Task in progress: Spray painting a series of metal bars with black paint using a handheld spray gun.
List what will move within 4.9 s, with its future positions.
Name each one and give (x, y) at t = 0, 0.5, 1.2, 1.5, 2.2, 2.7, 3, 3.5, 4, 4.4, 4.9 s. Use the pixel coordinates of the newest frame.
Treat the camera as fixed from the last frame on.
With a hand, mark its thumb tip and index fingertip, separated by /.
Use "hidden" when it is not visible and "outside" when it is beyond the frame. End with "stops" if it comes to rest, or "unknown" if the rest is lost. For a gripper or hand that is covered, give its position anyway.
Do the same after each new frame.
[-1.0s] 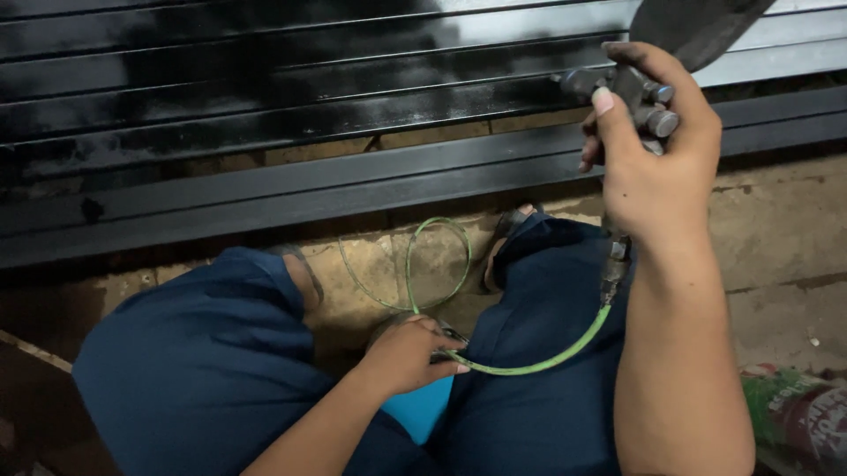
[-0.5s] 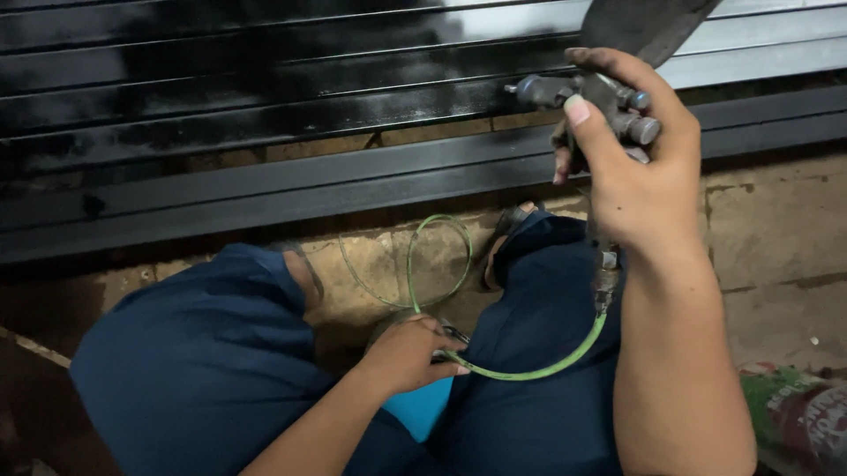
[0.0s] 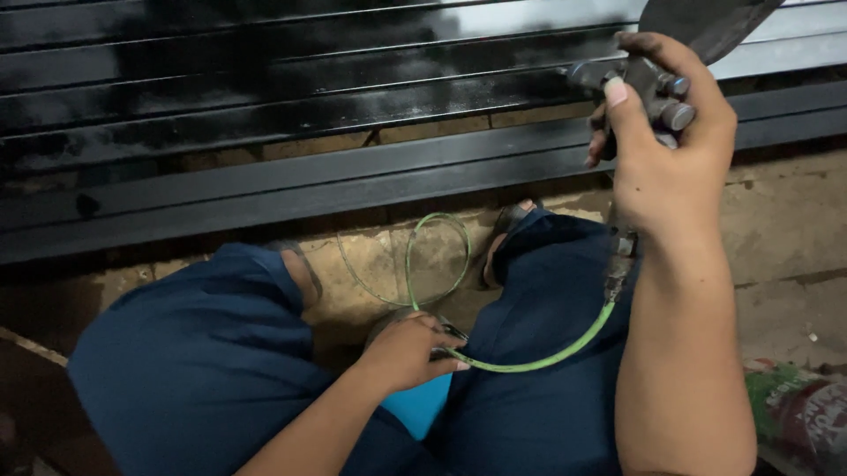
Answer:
metal paint spray gun: (642, 90) (680, 87) (724, 78) (716, 77) (728, 69) (728, 52) (726, 51) (718, 62) (704, 75) (702, 76) (723, 68)
green air hose: (492, 368) (497, 363) (498, 355) (498, 358) (498, 353) (498, 348) (496, 347) (498, 353) (501, 362) (503, 365) (500, 357)
left hand: (462, 369)/(462, 347) (465, 365)/(466, 341) stops
right hand: (617, 79)/(622, 45) (656, 72)/(662, 39) (705, 62)/(714, 30) (693, 62)/(703, 32) (710, 55)/(723, 22) (708, 40)/(728, 9) (710, 38)/(735, 2) (700, 48)/(708, 21) (679, 59)/(682, 32) (676, 59)/(682, 33) (701, 52)/(717, 20)

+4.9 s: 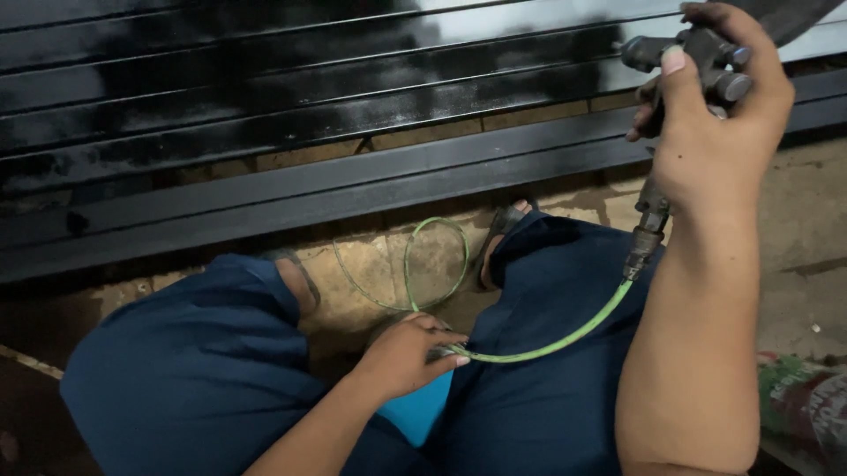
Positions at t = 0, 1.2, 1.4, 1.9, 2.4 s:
metal paint spray gun: (699, 63) (603, 76) (613, 76) (663, 66) (583, 78)
right hand: (676, 48)/(690, 16) (577, 66)/(576, 32) (585, 64)/(585, 33) (641, 53)/(648, 18) (558, 69)/(558, 33)

